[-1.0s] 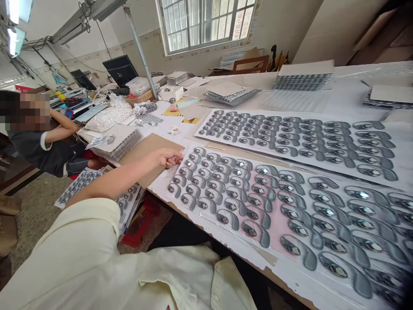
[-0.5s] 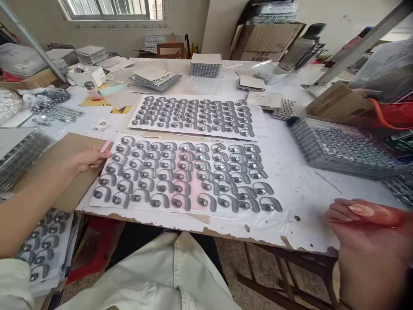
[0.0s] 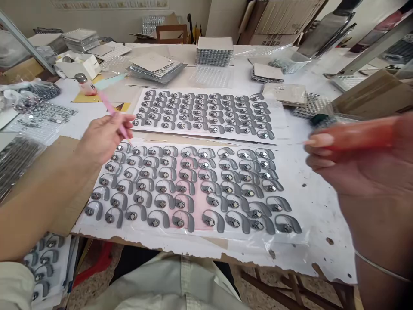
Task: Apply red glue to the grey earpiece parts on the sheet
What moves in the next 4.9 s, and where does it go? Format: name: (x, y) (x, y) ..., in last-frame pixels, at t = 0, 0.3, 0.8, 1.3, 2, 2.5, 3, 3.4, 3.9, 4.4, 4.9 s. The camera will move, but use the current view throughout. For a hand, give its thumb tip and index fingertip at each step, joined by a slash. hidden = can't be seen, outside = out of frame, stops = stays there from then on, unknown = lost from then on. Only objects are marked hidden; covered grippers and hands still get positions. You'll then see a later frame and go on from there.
red glue squeeze bottle: (360, 136) (246, 118) (213, 128) (208, 147) (200, 152) (200, 153) (201, 153) (202, 153) (202, 154) (203, 149) (251, 106)
pink pointed pick tool: (114, 115) (164, 131) (171, 179) (175, 174) (178, 173) (178, 173) (178, 174) (178, 173) (178, 173) (178, 171) (172, 182)
left hand: (121, 114)/(133, 121) (179, 132)/(182, 140) (175, 170)/(180, 170) (175, 175)/(177, 176) (175, 180)/(177, 179) (173, 177)/(177, 178) (173, 177)/(177, 177) (173, 176)/(177, 177) (174, 176)/(176, 177) (173, 175)/(174, 178) (171, 174)/(172, 179)
right hand: (410, 111)/(326, 144) (255, 103)/(238, 120) (206, 116)/(206, 135) (191, 144)/(196, 144) (184, 150)/(188, 151) (185, 149)/(189, 150) (185, 150)/(189, 151) (186, 149)/(190, 149) (186, 150)/(191, 149) (187, 145)/(194, 149) (252, 85)/(247, 106)

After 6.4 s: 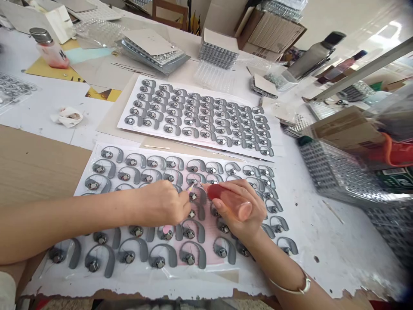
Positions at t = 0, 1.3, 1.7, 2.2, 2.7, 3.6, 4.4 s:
red glue squeeze bottle: (228, 198) (286, 173) stops
pink pointed pick tool: (181, 206) (164, 170) (159, 171) (218, 264) (245, 207) (163, 141) (191, 153)
cotton swab: (157, 148) (157, 148) (157, 148) (157, 148) (157, 148) (147, 143) (213, 197)
grey ear-hook earpiece: (266, 172) (292, 178) (288, 188) stops
left hand: (180, 200)/(180, 203) (193, 180)/(196, 177) (182, 182)/(183, 178) (241, 283)/(253, 265) (194, 202)/(196, 189) (195, 201)/(192, 188) (193, 200)/(195, 188)
right hand: (214, 197)/(222, 185) (321, 167)/(332, 163) outside (227, 234)/(218, 225) (219, 189)/(216, 189) (157, 144)/(160, 145) (218, 198)/(212, 193)

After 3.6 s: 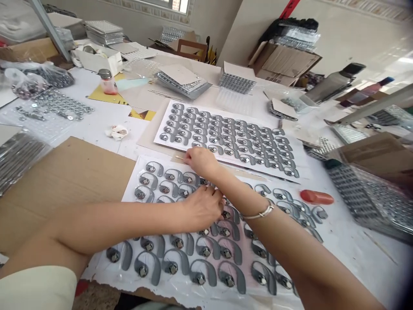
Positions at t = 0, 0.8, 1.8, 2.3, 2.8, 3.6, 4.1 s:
pink pointed pick tool: (188, 156) (216, 168) stops
cotton swab: (180, 158) (243, 213) (250, 207) (254, 205) (257, 207) hidden hidden
left hand: (222, 215)/(217, 202) (221, 214)/(222, 202) (221, 214)/(221, 202) (222, 216)/(222, 203) (224, 217)/(222, 206) (208, 210)/(211, 204) (233, 223)/(233, 212)
right hand: (185, 159)/(188, 160) (247, 214)/(239, 209) (239, 211)/(235, 216) (261, 204)/(254, 201) (271, 210)/(262, 206) (368, 251)/(365, 267) unknown

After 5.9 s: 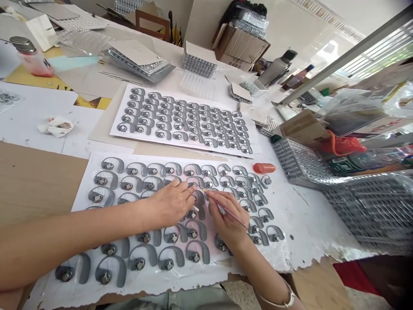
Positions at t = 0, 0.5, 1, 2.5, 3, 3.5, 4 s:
pink pointed pick tool: (227, 210) (223, 210) (244, 208) (248, 201) (231, 204) (228, 204) (220, 214)
cotton swab: (194, 208) (193, 207) (196, 201) (191, 200) hidden hidden hidden
left hand: (190, 203)/(189, 200) (188, 203)/(189, 200) (188, 196)/(189, 198) (185, 196)/(191, 187) (179, 194)/(192, 187) stops
right hand: (213, 199)/(208, 193) (211, 199)/(206, 193) (224, 197)/(219, 191) (235, 194)/(225, 188) (218, 197)/(211, 190) (215, 198)/(208, 190) (211, 206)/(206, 194)

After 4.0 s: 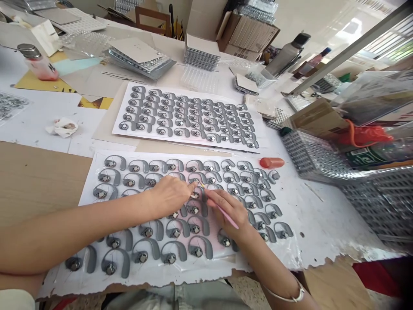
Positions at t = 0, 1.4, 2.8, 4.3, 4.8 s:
pink pointed pick tool: (221, 209) (278, 188) (229, 191) (281, 190) (282, 205)
left hand: (182, 191)/(194, 183) (197, 175)/(193, 179) (179, 190)/(193, 182) (188, 192)/(193, 181) (198, 191)/(188, 193)
right hand: (213, 202)/(207, 190) (249, 181)/(241, 181) (216, 183)/(208, 182) (276, 180)/(256, 186) (297, 200)/(286, 210)

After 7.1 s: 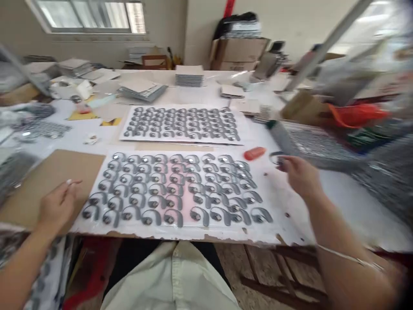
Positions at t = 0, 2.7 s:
grey ear-hook earpiece: (277, 160) (238, 154)
left hand: (72, 189)/(78, 183) (240, 154)/(237, 153)
right hand: (279, 160)/(272, 159) (264, 155)/(256, 148)

